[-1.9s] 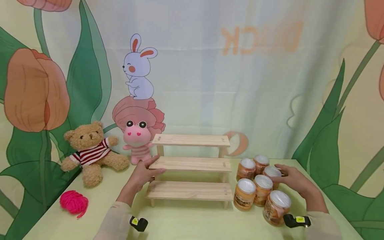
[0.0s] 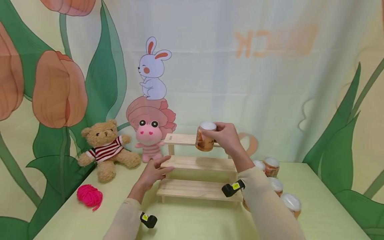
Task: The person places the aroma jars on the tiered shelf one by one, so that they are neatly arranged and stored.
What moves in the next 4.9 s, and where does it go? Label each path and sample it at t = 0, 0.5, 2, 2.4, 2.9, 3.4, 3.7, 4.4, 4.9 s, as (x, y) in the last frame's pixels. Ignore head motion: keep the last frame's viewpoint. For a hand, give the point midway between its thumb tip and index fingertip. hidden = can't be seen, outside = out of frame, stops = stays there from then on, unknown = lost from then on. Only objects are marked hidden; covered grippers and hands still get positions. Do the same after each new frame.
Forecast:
orange aroma jar with white lid: (206, 136) (192, 133) (183, 129) stops
orange aroma jar with white lid: (290, 207) (290, 207) (290, 207) (290, 207) (290, 207) (289, 208) (291, 207) (293, 183) (253, 156)
right hand: (204, 128) (189, 125) (200, 123) (244, 140) (275, 181) (281, 195) (285, 195) (288, 172) (250, 147)

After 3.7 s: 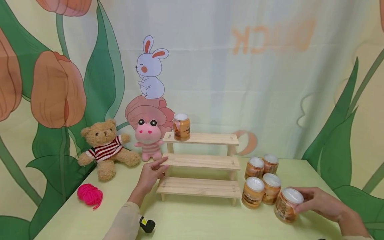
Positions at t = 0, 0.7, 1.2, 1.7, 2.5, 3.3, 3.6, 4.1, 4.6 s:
orange aroma jar with white lid: (289, 204) (290, 180) (251, 154) (219, 138) (211, 128) stops
right hand: (284, 192) (286, 169) (248, 144) (216, 129) (207, 124) (213, 123) (225, 129) (256, 149) (261, 169)

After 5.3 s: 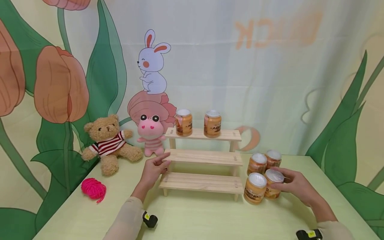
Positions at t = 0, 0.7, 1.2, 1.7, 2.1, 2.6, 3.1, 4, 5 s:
orange aroma jar with white lid: (273, 183) (273, 183) (284, 171) (269, 156) (234, 152) (207, 151) (193, 146) (188, 145) (187, 145)
right hand: (265, 171) (265, 172) (277, 159) (263, 146) (229, 144) (202, 142) (192, 139) (192, 138) (237, 158)

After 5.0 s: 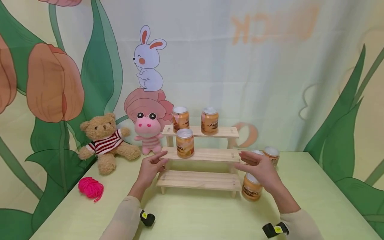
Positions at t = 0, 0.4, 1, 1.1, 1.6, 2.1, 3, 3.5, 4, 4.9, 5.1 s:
orange aroma jar with white lid: (252, 187) (252, 187) (254, 185) (255, 185) (253, 182) (254, 167) (217, 149) (209, 145) stops
right hand: (234, 155) (246, 163) (247, 173) (247, 173) (248, 170) (251, 157) (215, 139) (210, 137) (210, 137) (241, 144) (248, 144)

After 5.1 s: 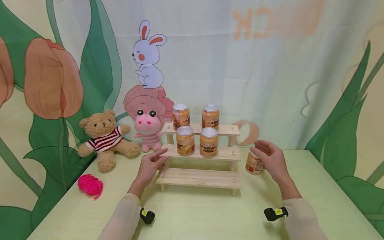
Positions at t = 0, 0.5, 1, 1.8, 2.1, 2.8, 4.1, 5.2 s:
orange aroma jar with white lid: (254, 162) (254, 162) (254, 161) (253, 161) (253, 161) (254, 153) (202, 170) (188, 167)
right hand: (249, 142) (252, 147) (252, 149) (247, 152) (246, 152) (250, 144) (200, 159) (188, 156)

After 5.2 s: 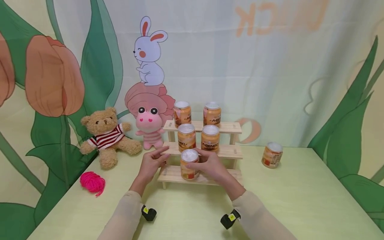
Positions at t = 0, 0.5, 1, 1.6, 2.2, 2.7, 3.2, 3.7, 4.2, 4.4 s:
orange aroma jar with white lid: (272, 155) (272, 155) (272, 155) (272, 155) (272, 155) (271, 155) (270, 156) (264, 151) (245, 155) (236, 160)
right hand: (189, 154) (203, 156) (239, 147) (271, 142) (267, 146) (265, 146) (266, 145) (261, 141) (243, 146) (233, 150)

